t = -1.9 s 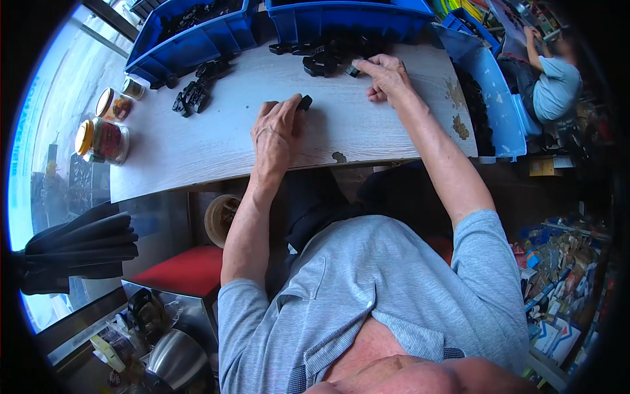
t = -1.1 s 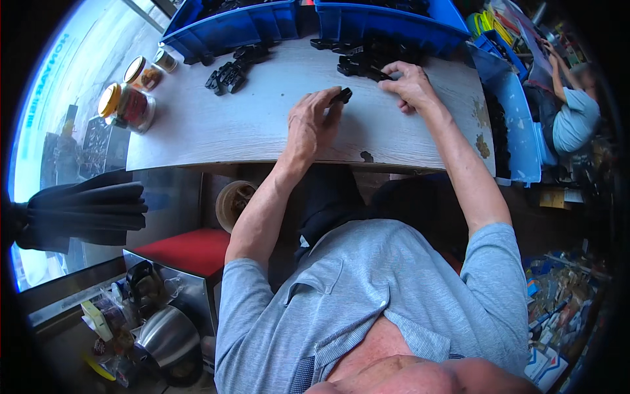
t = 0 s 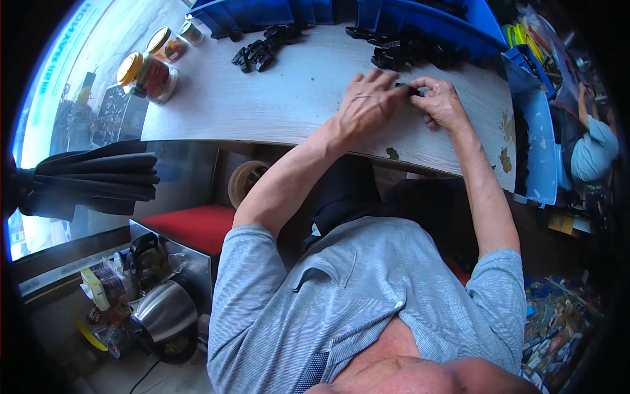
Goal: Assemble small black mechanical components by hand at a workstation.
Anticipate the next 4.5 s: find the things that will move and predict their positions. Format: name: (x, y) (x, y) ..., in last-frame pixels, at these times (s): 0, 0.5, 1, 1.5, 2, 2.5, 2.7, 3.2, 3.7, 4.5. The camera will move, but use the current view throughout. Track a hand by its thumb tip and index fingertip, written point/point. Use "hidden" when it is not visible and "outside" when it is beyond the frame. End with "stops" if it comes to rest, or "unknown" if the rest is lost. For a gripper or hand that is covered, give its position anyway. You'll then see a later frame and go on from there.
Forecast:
black plastic housing: (412, 92) (414, 84) (498, 86) hidden hidden hidden hidden hidden hidden hidden
small black plastic lever: hidden hidden (315, 70) (334, 70) (330, 66) (395, 75) (404, 79) (405, 84) (406, 91) hidden
black plastic housing: hidden hidden hidden (444, 67) (431, 64) (401, 87) (408, 88) (411, 86) (410, 92) (401, 90)
left hand: (388, 93)/(405, 79) (270, 71)/(271, 56) (311, 69)/(316, 59) (325, 74)/(324, 68) (327, 71)/(323, 63) (390, 79)/(387, 70) (401, 83)/(401, 70) (398, 89)/(408, 79) (398, 96)/(407, 88) (327, 72)/(329, 52)
right hand: (411, 98)/(410, 88) (414, 90)/(420, 86) (488, 82)/(492, 83) (432, 68)/(440, 60) (432, 70)/(436, 73) (408, 89)/(409, 95) (405, 92)/(404, 96) (413, 96)/(411, 76) (408, 97)/(410, 88) (409, 99)/(415, 93)

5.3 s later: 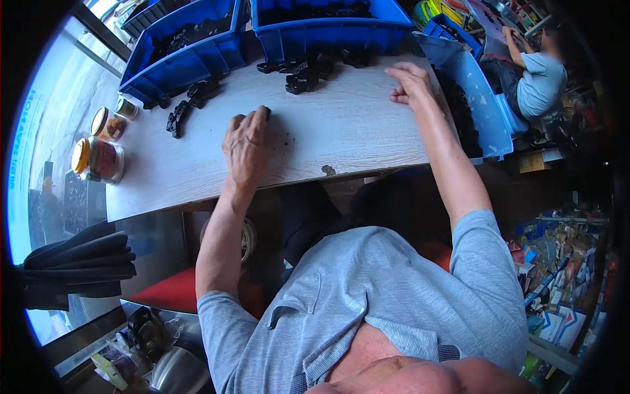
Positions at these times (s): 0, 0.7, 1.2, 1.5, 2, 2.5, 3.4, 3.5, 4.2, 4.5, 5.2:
small black plastic lever: (266, 112) (276, 113) (322, 93) (331, 92) (332, 97) (340, 106) hidden hidden hidden hidden hidden
black plastic housing: (356, 61) (363, 68) (342, 93) (339, 97) (340, 99) (345, 106) (415, 68) (420, 69) hidden hidden hidden
small black plastic lever: hidden hidden hidden hidden hidden hidden hidden hidden (245, 95) (245, 95) (355, 99)
black plastic housing: hidden hidden hidden hidden hidden hidden (368, 60) (368, 60) (365, 61) (371, 74) (364, 101)
left hand: (262, 127)/(262, 108) (273, 124)/(273, 109) (318, 100)/(315, 91) (329, 97)/(327, 88) (321, 102)/(326, 88) (329, 116)/(338, 103) (219, 100)/(216, 85) (223, 102)/(222, 86) (239, 107)/(243, 91) (245, 105)/(243, 92) (346, 104)/(351, 91)
right hand: (388, 67)/(395, 65) (366, 70)/(373, 72) (348, 101)/(355, 100) (337, 108)/(341, 109) (330, 107)/(334, 112) (347, 111)/(349, 109) (414, 71)/(419, 72) (417, 71)/(422, 71) (365, 59)/(370, 55) (376, 75)/(379, 75) (363, 107)/(363, 97)

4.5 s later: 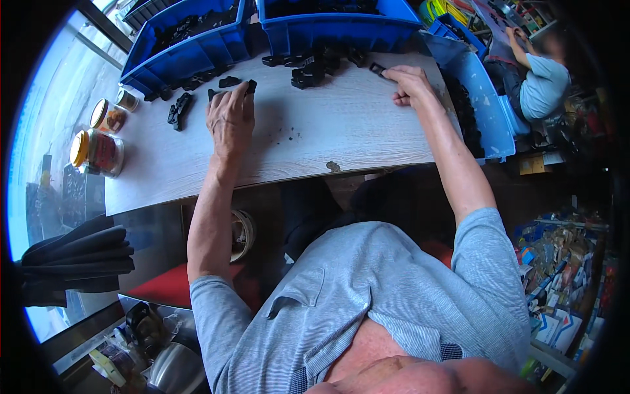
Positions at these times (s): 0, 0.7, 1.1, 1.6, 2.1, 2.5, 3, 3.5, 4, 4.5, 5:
small black plastic lever: (251, 87) (362, 95) (375, 97) hidden hidden hidden hidden hidden hidden hidden hidden
black plastic housing: (379, 70) (371, 97) (380, 99) (371, 94) (419, 65) hidden hidden hidden hidden hidden hidden
small black plastic lever: (229, 82) (229, 82) (229, 82) (229, 82) (256, 81) (250, 73) (249, 76) (252, 78) (248, 75) (326, 92) (321, 95)
black plastic housing: hidden hidden hidden hidden hidden hidden hidden hidden (356, 87) (332, 103) (329, 102)
black plastic housing: (357, 57) (357, 57) (357, 57) (357, 57) (357, 57) (357, 57) (355, 62) (357, 62) (375, 67) stops
left hand: (251, 97)/(249, 84) (354, 99)/(359, 86) (362, 103)/(375, 93) (270, 78)/(278, 61) (245, 90)/(246, 82) (247, 90)/(246, 76) (245, 90)/(244, 78) (245, 91)/(246, 77) (244, 84)/(243, 75) (317, 99)/(316, 89) (314, 102)/(312, 92)
right hand: (384, 71)/(386, 72) (370, 104)/(370, 93) (375, 105)/(370, 95) (372, 102)/(374, 93) (414, 71)/(416, 72) (384, 58)/(387, 59) (360, 58)/(363, 58) (349, 55)/(356, 58) (352, 87)/(360, 92) (341, 101)/(345, 101) (330, 106)/(325, 93)

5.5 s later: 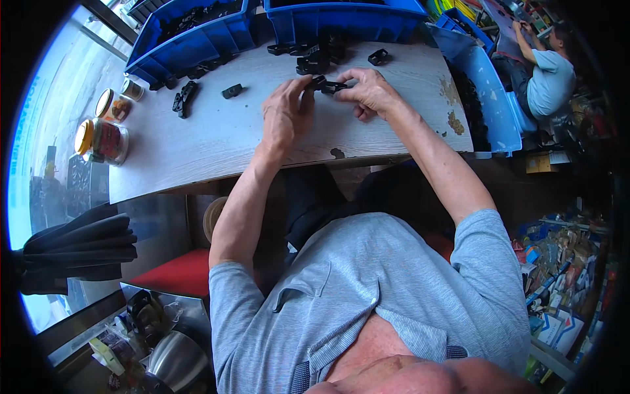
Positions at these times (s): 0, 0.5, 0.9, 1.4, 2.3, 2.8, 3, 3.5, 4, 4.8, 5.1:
small black plastic lever: (318, 83) (340, 88) hidden hidden hidden hidden hidden hidden hidden hidden hidden
black plastic housing: (334, 88) (348, 87) (336, 91) (440, 61) hidden hidden hidden hidden hidden hidden hidden
small black plastic lever: (232, 91) (232, 91) (232, 91) (247, 89) (293, 85) (343, 89) (342, 89) hidden hidden hidden hidden
black plastic housing: (379, 57) (379, 57) (379, 57) (379, 57) (366, 71) (354, 90) (354, 90) (356, 83) hidden hidden hidden
small black plastic lever: hidden hidden hidden hidden hidden hidden hidden hidden (242, 70) (247, 70) (255, 74)
left hand: (309, 91)/(311, 78) (329, 96)/(344, 80) (314, 96)/(319, 77) (238, 100)/(236, 94) (296, 95)/(299, 83) (341, 94)/(351, 83) (341, 100)/(350, 84) (241, 57)/(232, 47) (243, 80)/(241, 73) (246, 79)/(244, 69) (253, 81)/(248, 71)
right hand: (337, 91)/(337, 82) (346, 95)/(339, 83) (342, 97)/(340, 85) (426, 61)/(432, 61) (365, 80)/(368, 69) (352, 98)/(346, 88) (354, 97)/(348, 87) (354, 89)/(360, 82) (427, 57)/(431, 61) (337, 57)/(343, 60) (336, 57)/(340, 59)

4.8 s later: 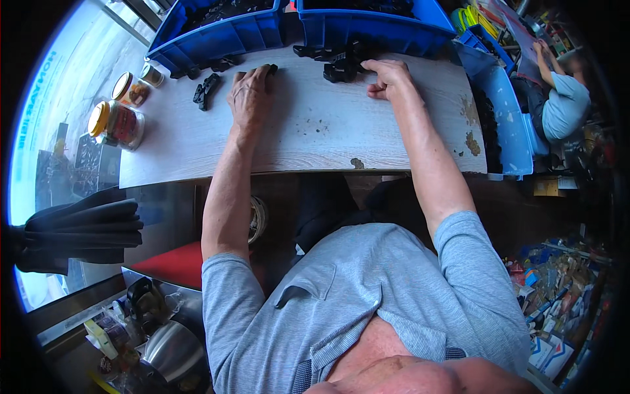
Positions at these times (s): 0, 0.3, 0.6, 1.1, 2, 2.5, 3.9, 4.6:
small black plastic lever: (271, 69) (278, 73) (300, 81) (345, 76) (340, 96) (339, 99) hidden hidden
black plastic housing: (358, 66) (359, 66) (358, 69) (350, 83) (345, 97) (345, 100) (399, 81) (463, 85)
small black plastic lever: hidden hidden hidden hidden hidden hidden (198, 106) (268, 92)
left hand: (269, 78)/(268, 67) (276, 80)/(272, 70) (296, 88)/(292, 77) (342, 80)/(340, 71) (331, 98)/(338, 88) (329, 102)/(340, 92) (204, 104)/(198, 101) (268, 99)/(266, 88)
right hand: (361, 65)/(368, 68) (361, 64)/(365, 67) (358, 67)/(365, 71) (352, 88)/(355, 89) (348, 104)/(347, 92) (346, 107)/(346, 95) (399, 87)/(401, 85) (359, 73)/(368, 74)

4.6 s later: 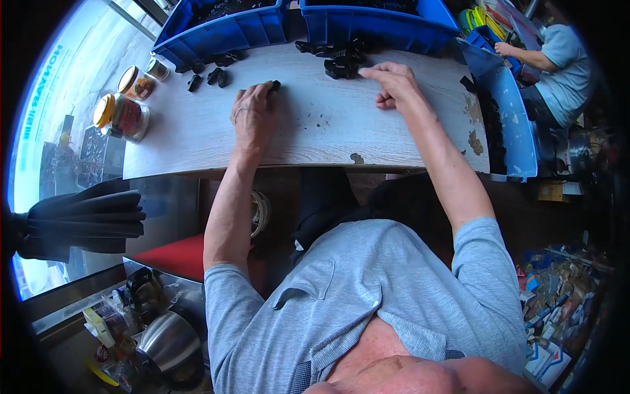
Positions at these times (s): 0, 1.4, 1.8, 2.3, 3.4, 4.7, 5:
small black plastic lever: (273, 87) (283, 88) (352, 85) (370, 94) hidden hidden hidden
black plastic housing: (349, 71) (369, 82) (367, 89) (376, 95) (375, 91) (471, 85) (471, 85)
small black plastic lever: (222, 79) (222, 79) (222, 79) (222, 79) (222, 75) (299, 85) (305, 88)
left hand: (272, 93)/(270, 83) (281, 96)/(281, 83) (344, 90)/(349, 77) (361, 94)/(372, 84) (232, 74)/(222, 70) (292, 90)/(291, 85) (296, 98)/(300, 84)
right hand: (363, 70)/(373, 71) (375, 84)/(380, 82) (373, 98)/(373, 87) (379, 102)/(374, 90) (372, 100)/(377, 89) (389, 68)/(397, 64) (362, 68)/(370, 59)

